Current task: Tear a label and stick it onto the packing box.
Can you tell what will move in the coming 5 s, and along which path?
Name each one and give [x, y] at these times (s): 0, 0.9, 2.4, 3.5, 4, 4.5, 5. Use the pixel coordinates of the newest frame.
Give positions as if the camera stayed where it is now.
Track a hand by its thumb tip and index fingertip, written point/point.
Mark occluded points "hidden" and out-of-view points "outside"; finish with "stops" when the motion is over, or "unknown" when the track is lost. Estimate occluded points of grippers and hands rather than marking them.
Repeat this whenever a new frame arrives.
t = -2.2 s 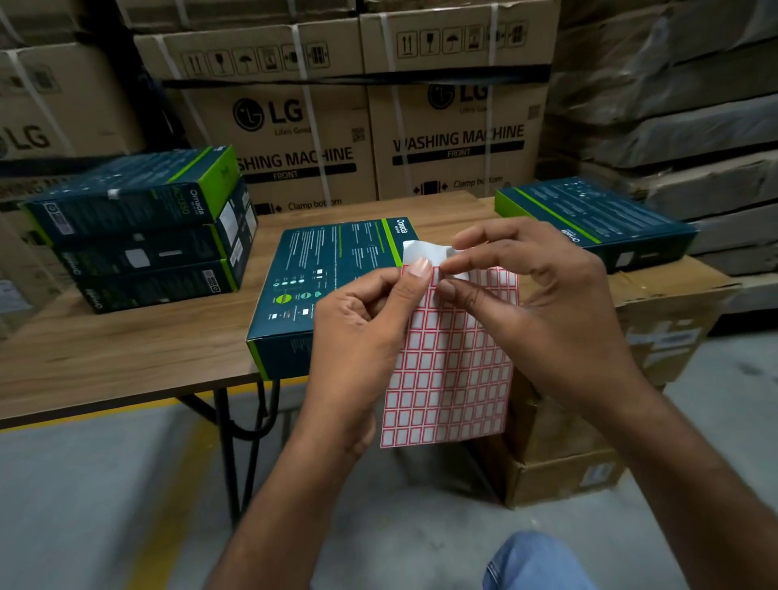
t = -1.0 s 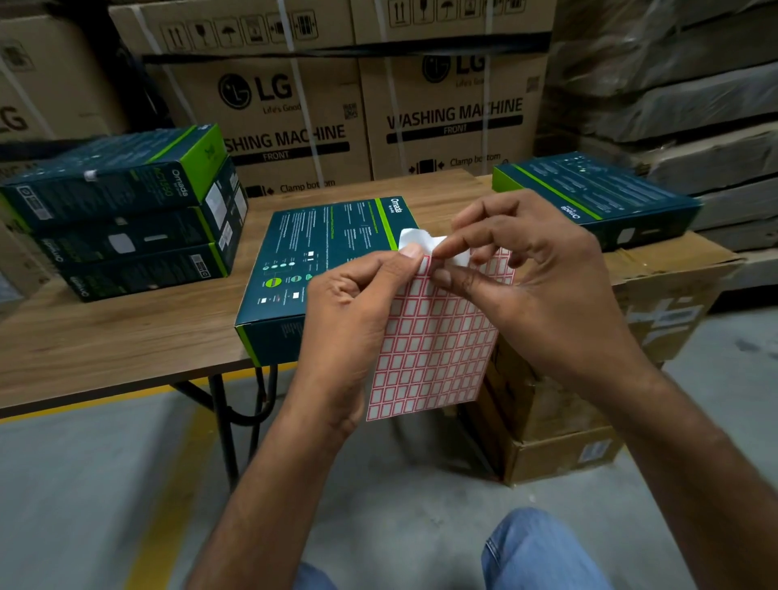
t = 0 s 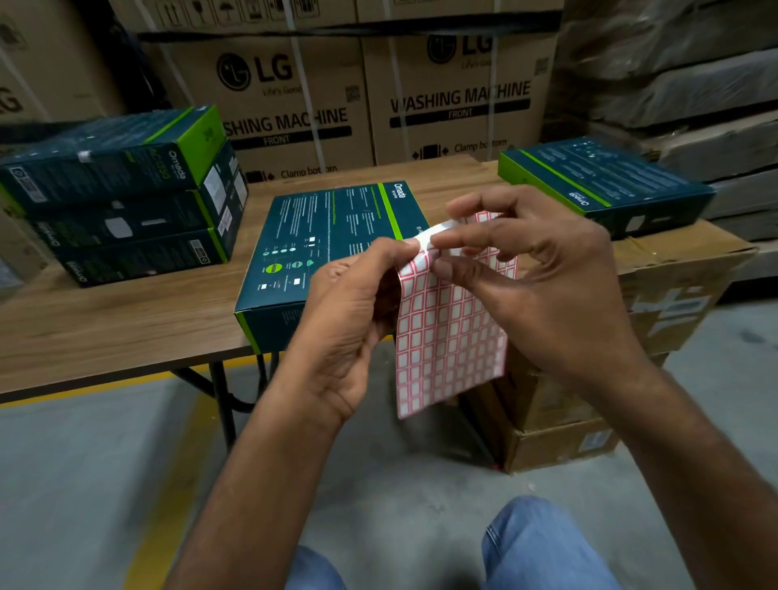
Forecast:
sheet of red-bordered labels: [447, 319] [441, 321] [466, 326] [517, 257] [533, 260] [535, 257] [538, 253]
small red-bordered label: hidden hidden [486, 253] [667, 176] [687, 196] [682, 222] [507, 222]
left hand: [416, 248]/[432, 263] [420, 246]/[429, 267] [474, 284]/[472, 255] [509, 211]/[487, 194] [504, 230]/[492, 200] [524, 213]/[495, 180] [286, 170]/[328, 170]
right hand: [444, 264]/[442, 234] [446, 266]/[446, 248] [482, 251]/[485, 244] [654, 183]/[647, 184] [681, 206]/[673, 203] [659, 233]/[651, 232] [527, 223]/[519, 218]

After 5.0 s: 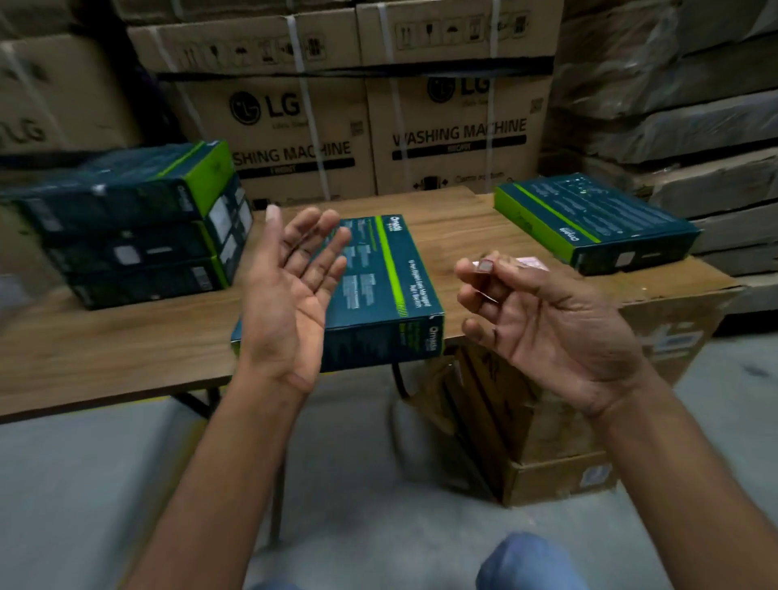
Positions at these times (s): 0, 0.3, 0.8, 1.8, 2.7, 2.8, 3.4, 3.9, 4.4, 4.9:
small red-bordered label: [484, 265] [366, 316] [346, 331] [344, 326] stops
left hand: [280, 213]/[320, 213] [278, 281]/[288, 268] [318, 332]/[315, 319] [323, 331]/[319, 318] [321, 332]/[314, 316] [322, 332]/[313, 317] [320, 333]/[312, 315] [312, 340]/[310, 317] [298, 349]/[296, 317] [300, 344]/[294, 316]
right hand: [502, 267]/[495, 262] [367, 318]/[365, 314] [350, 326]/[348, 325] [345, 321]/[344, 313] [345, 321]/[349, 307] [350, 322]/[349, 311] [356, 326]/[358, 309] [350, 333]/[348, 308] [346, 332]/[341, 311] [351, 338]/[344, 310]

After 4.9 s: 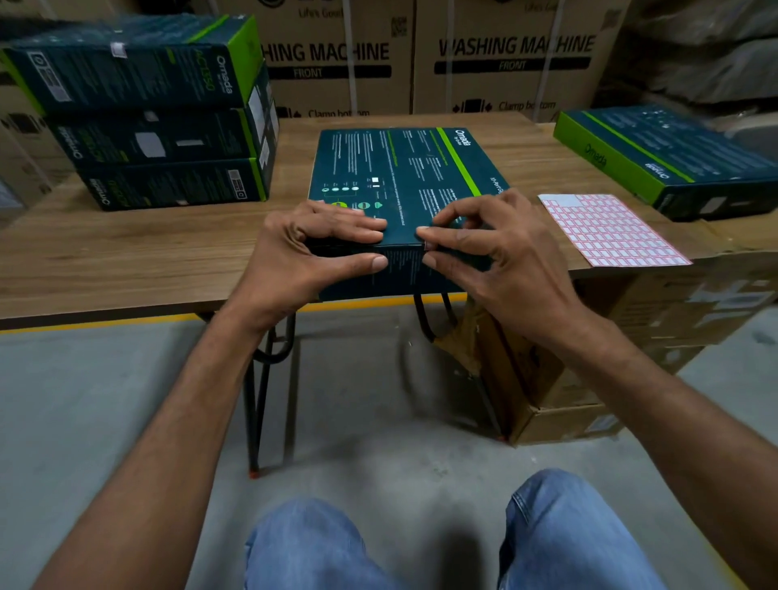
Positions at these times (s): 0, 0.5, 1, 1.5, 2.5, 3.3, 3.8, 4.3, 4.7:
teal and green Omada box: [405, 199] [405, 199] [405, 199] [405, 199] [405, 199] [414, 120] [412, 101] [430, 75] [436, 62]
left hand: [377, 264]/[369, 231] [376, 265]/[369, 233] [385, 265]/[377, 237] [388, 269]/[379, 241] [385, 260]/[378, 241] [354, 207]/[298, 137] [346, 195]/[291, 128] [375, 56]/outside outside
right hand: [435, 262]/[428, 228] [438, 250]/[431, 228] [474, 255]/[471, 216] [436, 253]/[430, 230] [448, 268]/[445, 219] [488, 215]/[523, 141] [490, 218]/[538, 132] [499, 108]/outside [541, 12]/outside

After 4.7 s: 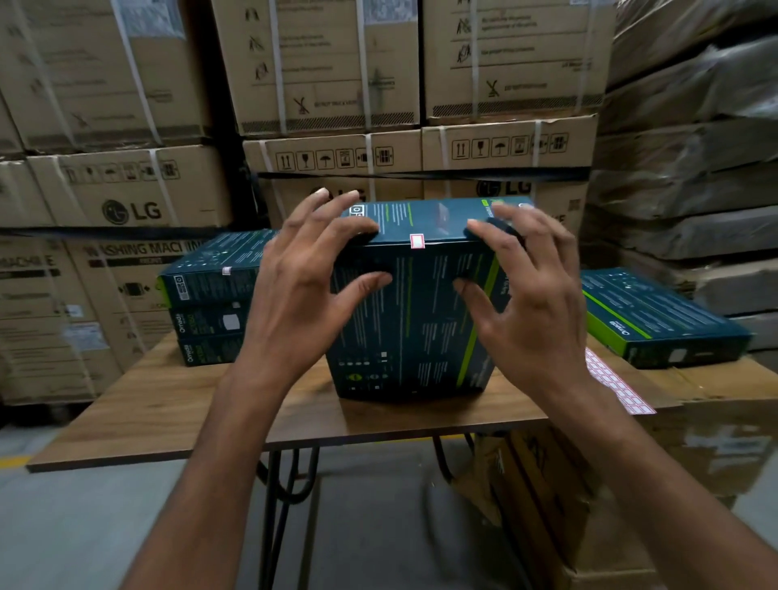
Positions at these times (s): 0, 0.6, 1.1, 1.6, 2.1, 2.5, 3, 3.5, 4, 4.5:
teal and green Omada box: [413, 298] [424, 311] [421, 318] [417, 303] [406, 304] [402, 295] stops
left hand: [382, 282]/[366, 227] [398, 321]/[378, 221] [392, 332]/[385, 244] [379, 327]/[380, 261] [383, 275]/[379, 228] [383, 248]/[385, 222] [387, 247]/[387, 225] stops
right hand: [465, 281]/[485, 220] [462, 269]/[453, 252] [458, 294]/[450, 271] [454, 324]/[451, 261] [450, 260]/[438, 219] [432, 252]/[430, 229] [435, 236]/[431, 229] [434, 233]/[430, 227] [433, 225]/[431, 217] [434, 222]/[433, 212]

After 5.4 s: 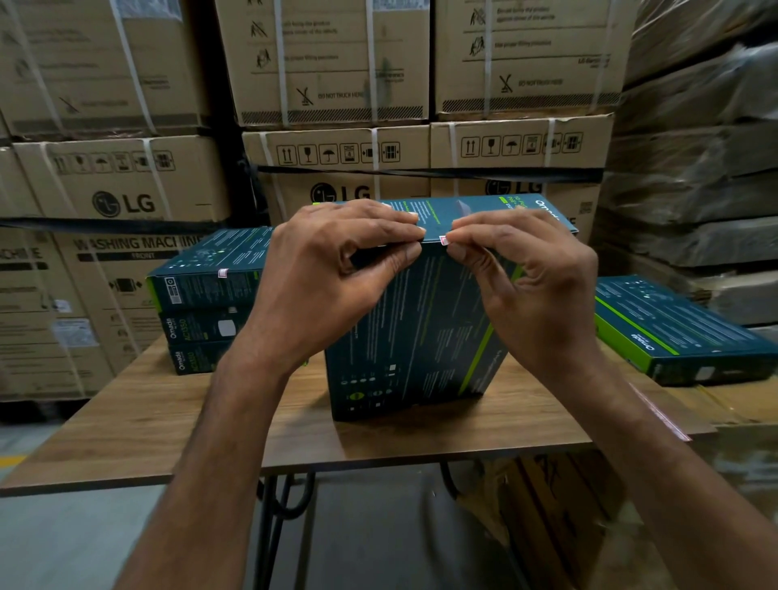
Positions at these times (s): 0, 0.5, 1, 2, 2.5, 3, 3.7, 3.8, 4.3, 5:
teal and green Omada box: [422, 307] [422, 307] [423, 309] [417, 292] [415, 287] [416, 283] [410, 279] [408, 299] [416, 332] [429, 311]
left hand: [409, 249]/[411, 228] [409, 248]/[411, 227] [409, 259]/[411, 236] [394, 236]/[397, 220] [390, 240]/[391, 216] [388, 243]/[381, 211] [383, 288]/[377, 273] [378, 318]/[378, 306] [390, 374]/[369, 333] [389, 337]/[336, 270]
right hand: [463, 238]/[460, 234] [469, 263]/[464, 237] [462, 255]/[459, 229] [447, 229]/[440, 212] [448, 245]/[452, 201] [460, 236]/[463, 206] [427, 270]/[426, 260] [434, 298]/[431, 282] [444, 356]/[454, 332] [445, 332]/[481, 266]

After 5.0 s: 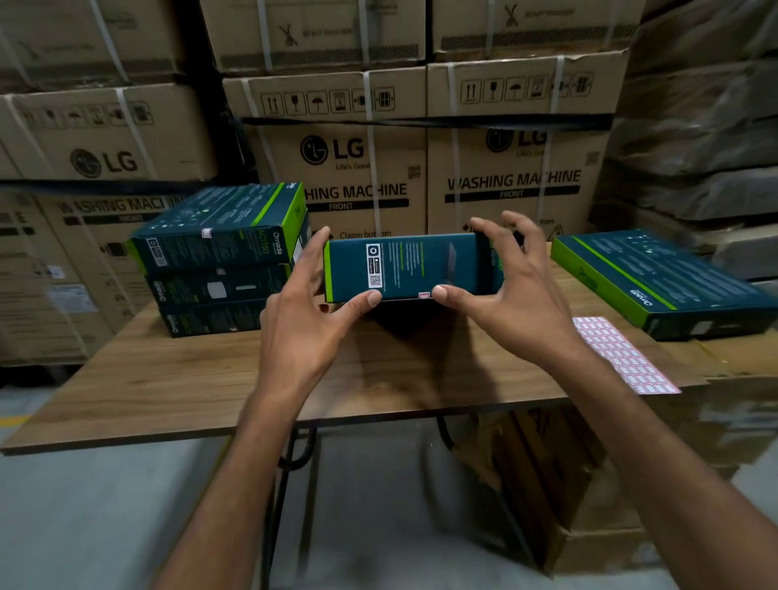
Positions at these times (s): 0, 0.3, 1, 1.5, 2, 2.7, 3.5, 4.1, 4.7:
teal and green Omada box: [419, 268] [415, 269] [394, 206] [213, 143] [199, 185] [204, 187] [203, 97] [265, 41] [264, 100]
left hand: [379, 295]/[322, 226] [380, 297]/[321, 220] [324, 267]/[261, 163] [150, 200]/[75, 121] [157, 228]/[111, 174] [158, 220]/[112, 168] [142, 152]/[131, 123] [254, 175]/[251, 180] [162, 94]/[190, 128]
right hand: [436, 289]/[475, 219] [432, 283]/[479, 220] [468, 251]/[487, 147] [302, 193]/[280, 106] [287, 221]/[254, 162] [262, 217]/[261, 156] [264, 164]/[296, 103] [323, 127]/[352, 120] [366, 177]/[436, 59]

